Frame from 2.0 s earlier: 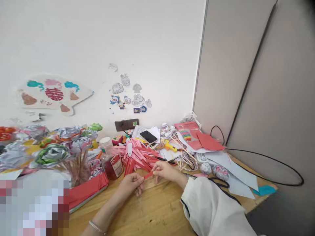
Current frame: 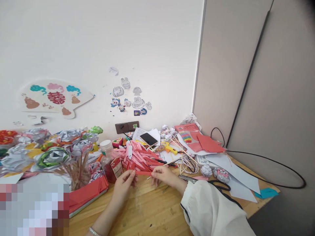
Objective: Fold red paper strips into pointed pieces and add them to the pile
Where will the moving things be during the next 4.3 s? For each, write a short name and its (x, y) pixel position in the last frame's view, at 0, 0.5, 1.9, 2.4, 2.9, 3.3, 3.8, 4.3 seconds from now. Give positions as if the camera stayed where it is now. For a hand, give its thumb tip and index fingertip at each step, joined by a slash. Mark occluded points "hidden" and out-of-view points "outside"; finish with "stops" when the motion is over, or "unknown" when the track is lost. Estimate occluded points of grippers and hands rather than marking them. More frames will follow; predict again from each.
narrow folded red paper strip: (143, 173) (143, 174) (130, 173) stops
rectangular red paper strip: (88, 192) (88, 192) (88, 192) (88, 192) (103, 183) (104, 184) (107, 183) hidden
left hand: (138, 172)/(137, 178) (136, 172)/(135, 181) (144, 177)/(140, 187) unknown
right hand: (152, 174)/(153, 178) (152, 175)/(152, 180) (151, 172)/(151, 178) (159, 167)/(158, 167) (159, 168)/(158, 169) stops

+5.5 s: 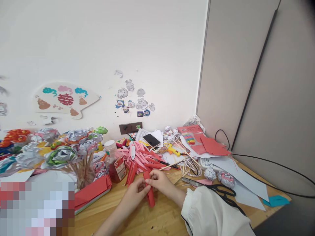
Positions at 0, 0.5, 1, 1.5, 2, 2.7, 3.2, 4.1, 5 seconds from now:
rectangular red paper strip: (149, 188) (149, 190) (149, 189) (149, 189) (151, 183) (150, 183) (148, 184) (144, 190) (145, 180)
left hand: (153, 185)/(152, 186) (153, 187)/(152, 187) (154, 185)/(153, 190) (157, 192)/(153, 189) (157, 191)/(152, 193) (154, 185)/(153, 186) (154, 186)/(150, 192) (152, 184)/(152, 193) (149, 180)/(149, 184)
right hand: (146, 181)/(148, 180) (147, 179)/(148, 179) (149, 178)/(150, 178) (148, 177)/(151, 177) (152, 171)/(154, 173) (151, 173)/(154, 176) (148, 178)/(152, 184) (153, 172)/(152, 184) (152, 172)/(151, 180)

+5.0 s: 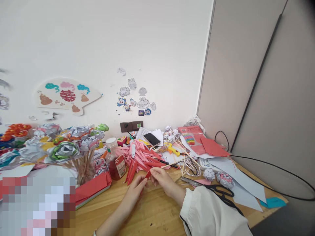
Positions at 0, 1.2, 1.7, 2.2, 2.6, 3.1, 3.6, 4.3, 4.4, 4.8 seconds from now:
rectangular red paper strip: (147, 177) (143, 186) (143, 190) (143, 190) (142, 191) (144, 191) (150, 194) (150, 195) stops
left hand: (149, 178)/(148, 182) (147, 180)/(148, 180) (149, 180)/(148, 184) (149, 181)/(148, 185) (148, 180)/(149, 181) (147, 179)/(148, 179) (144, 174)/(147, 180) (146, 174)/(148, 182) (146, 174)/(148, 181) (148, 178)/(149, 182)
right hand: (152, 170)/(151, 178) (149, 176)/(150, 175) (148, 178)/(151, 178) (148, 176)/(151, 179) (146, 180)/(146, 178) (149, 177)/(149, 178) (150, 179)/(150, 180) stops

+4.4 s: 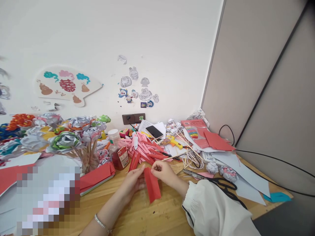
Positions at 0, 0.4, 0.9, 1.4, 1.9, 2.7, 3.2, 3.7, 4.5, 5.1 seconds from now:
rectangular red paper strip: (152, 185) (151, 186) (150, 188) (150, 188) (151, 185) (144, 167) (146, 167) (148, 166) stops
left hand: (148, 166)/(150, 172) (151, 170)/(151, 173) (151, 170)/(150, 175) (151, 171)/(151, 174) (150, 170)/(148, 176) (148, 169)/(147, 171) (150, 172)/(150, 172) (153, 177)/(152, 172) stops
right hand: (152, 171)/(153, 172) (152, 171)/(152, 173) (151, 172)/(152, 173) (151, 172)/(152, 173) (151, 169)/(152, 171) (150, 178)/(147, 177) (150, 176)/(148, 174) (151, 175)/(149, 172) (153, 172)/(150, 170) (152, 173)/(151, 168)

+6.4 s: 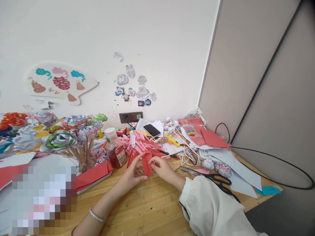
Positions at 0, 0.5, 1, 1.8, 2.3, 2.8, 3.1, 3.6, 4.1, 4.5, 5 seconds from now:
rectangular red paper strip: (147, 164) (145, 164) (143, 163) (143, 163) (142, 162) (141, 166) (144, 164) (145, 164) (145, 165) (147, 167) (147, 169)
left hand: (148, 177)/(145, 157) (149, 170)/(146, 166) (147, 168)/(144, 165) (147, 168)/(144, 166) (144, 165)/(141, 163) (136, 159)/(135, 158) (139, 161)/(137, 159) (141, 163)/(139, 161) (138, 162)/(140, 161) (143, 164)/(142, 164) (144, 165)/(143, 167)
right hand: (152, 165)/(148, 164) (150, 168)/(146, 167) (148, 171)/(147, 169) (147, 168)/(148, 166) (146, 170)/(148, 163) (150, 171)/(148, 162) (152, 163)/(151, 159) (152, 161)/(152, 160) (154, 161)/(151, 160) (153, 161)/(150, 162) (150, 164)/(150, 165)

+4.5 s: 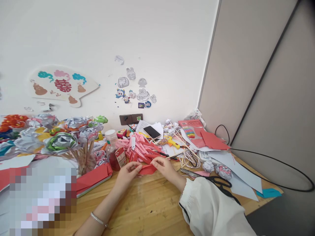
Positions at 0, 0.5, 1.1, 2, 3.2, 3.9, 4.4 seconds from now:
rectangular red paper strip: (147, 169) (147, 171) (147, 173) (147, 176) (143, 166) (147, 166) (148, 167)
left hand: (143, 166)/(142, 166) (145, 167)/(143, 169) (147, 169)/(145, 172) (145, 171)/(142, 176) (145, 167)/(142, 167) (142, 166)/(142, 165) (141, 167)/(143, 165)
right hand: (153, 163)/(150, 164) (151, 167)/(150, 167) (150, 168)/(149, 169) (152, 170)/(152, 171) (147, 172)/(147, 169) (154, 163)/(149, 162) (155, 162)/(151, 163)

